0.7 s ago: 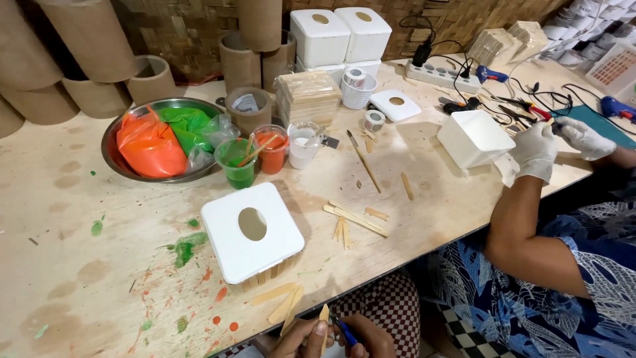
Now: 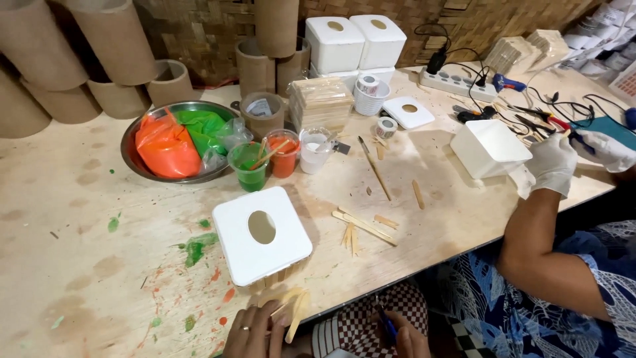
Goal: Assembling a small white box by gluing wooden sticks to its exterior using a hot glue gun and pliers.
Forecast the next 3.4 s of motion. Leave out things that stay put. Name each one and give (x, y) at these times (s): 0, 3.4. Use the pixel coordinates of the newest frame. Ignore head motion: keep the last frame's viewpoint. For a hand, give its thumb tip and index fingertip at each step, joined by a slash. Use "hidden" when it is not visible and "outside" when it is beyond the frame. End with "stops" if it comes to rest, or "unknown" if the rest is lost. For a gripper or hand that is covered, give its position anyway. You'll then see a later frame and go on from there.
left hand: (285, 330)/(283, 317) (380, 170)/(385, 170)

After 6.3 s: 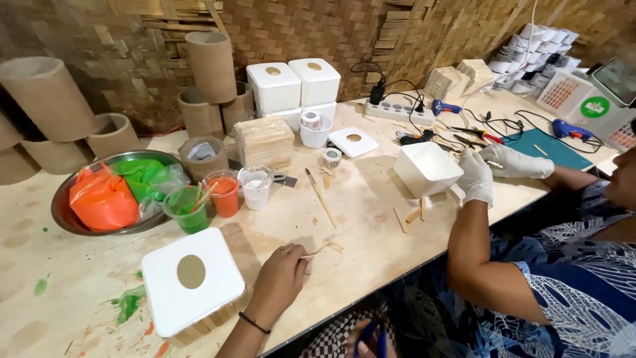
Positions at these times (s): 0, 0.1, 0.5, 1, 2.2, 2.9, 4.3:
blue-handled cutting pliers: hidden (373, 321) (362, 293) (379, 286) (362, 290) (360, 302) (342, 325)
short pointed wooden stick: hidden hidden (304, 318) (307, 347) hidden hidden hidden
wooden craft stick: (314, 253) (310, 251) (315, 333) (328, 329) (316, 331) (313, 312) (319, 347)
left hand: (306, 259)/(302, 265) (301, 262)/(299, 265) (319, 317)/(322, 314) (306, 338)/(322, 342) (307, 336)/(323, 334) (297, 340)/(303, 325) outside

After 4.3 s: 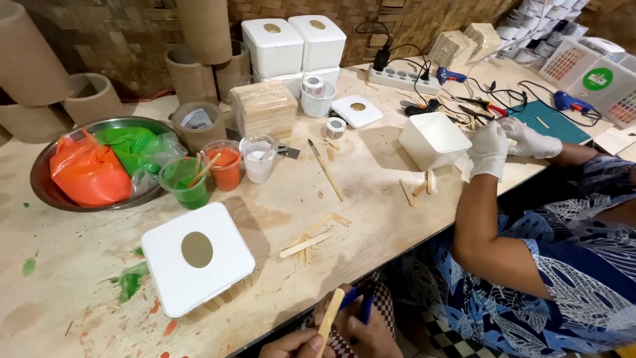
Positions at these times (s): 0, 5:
blue-handled cutting pliers: (360, 299) (321, 332)
wooden craft stick: (329, 318) (307, 312)
left hand: (321, 336)/(332, 335) (297, 336)/(311, 346)
right hand: (346, 315)/(328, 306) (324, 329)/(316, 336)

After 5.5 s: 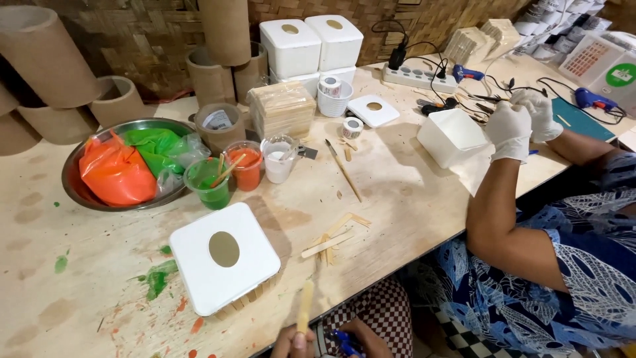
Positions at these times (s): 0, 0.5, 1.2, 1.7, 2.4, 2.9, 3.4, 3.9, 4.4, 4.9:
right hand: (340, 341)/(337, 338) (361, 334)/(341, 336) (356, 334)/(339, 333) (353, 332)/(340, 330) (349, 332)/(338, 332) (348, 335)/(335, 328) (344, 328)/(336, 345) (349, 324)/(330, 335) (344, 327)/(329, 334) (343, 330)/(325, 340)

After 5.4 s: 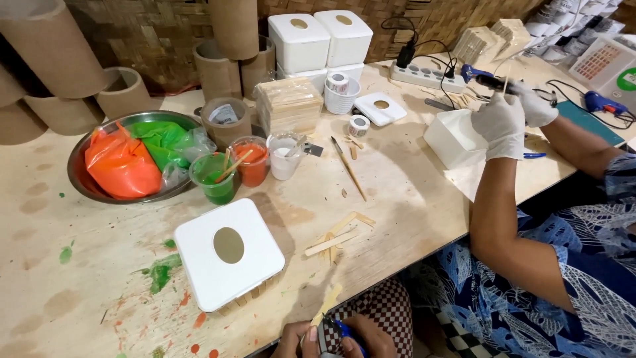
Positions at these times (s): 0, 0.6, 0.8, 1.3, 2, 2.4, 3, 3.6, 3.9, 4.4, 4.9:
blue-handled cutting pliers: (343, 332) (336, 314) (344, 302) (366, 291) (392, 283) (397, 277) (429, 266) (346, 239) (328, 240) (369, 274) (370, 283)
short pointed wooden stick: hidden hidden (310, 293) (313, 292) (356, 291) (360, 296) (323, 300) (301, 294) (300, 294) (314, 291) hidden
wooden craft stick: (327, 306) (328, 287) hidden hidden hidden hidden hidden hidden hidden hidden hidden
wooden craft stick: (331, 243) (331, 243) (331, 243) (331, 243) (331, 243) (331, 243) (331, 243) (331, 243) (333, 261) (337, 296) (332, 296)
left hand: (311, 325)/(319, 338) (316, 305)/(321, 318) (308, 298)/(312, 313) (310, 295)/(317, 304) (354, 296)/(354, 297) (358, 298)/(357, 303) (323, 296)/(320, 301) (300, 297)/(316, 291) (299, 299)/(314, 291) (320, 300)/(324, 284) (335, 313)/(331, 293)
right hand: (345, 326)/(335, 335) (340, 326)/(344, 318) (352, 300)/(339, 313) (366, 305)/(344, 309) (363, 291)/(369, 278) (363, 292)/(372, 281) (392, 274)/(398, 268) (345, 247)/(342, 232) (336, 248)/(333, 234) (341, 298)/(349, 285) (335, 299)/(347, 284)

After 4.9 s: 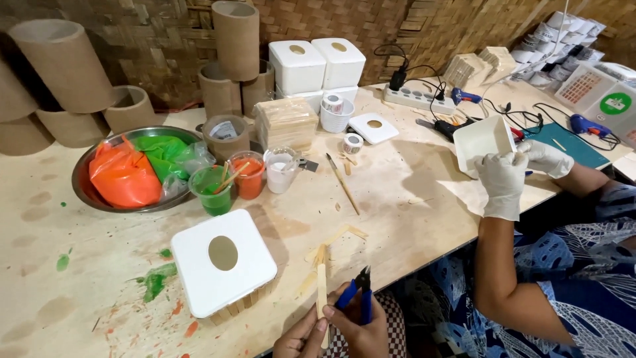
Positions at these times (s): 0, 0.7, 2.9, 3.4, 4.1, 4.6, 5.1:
blue-handled cutting pliers: (360, 290) (343, 313) (385, 277) (385, 281) (348, 333) (344, 334) (341, 329)
wooden craft stick: (322, 303) (308, 312) (351, 309) (350, 309) (325, 309) (328, 311) (326, 306)
left hand: (325, 320)/(322, 301) (309, 313)/(315, 295) unknown
right hand: (324, 306)/(337, 292) (314, 329)/(330, 302) (353, 303)/(354, 284) (350, 310)/(351, 293) (355, 332)/(338, 324) (348, 334)/(336, 332) (345, 325)/(330, 338)

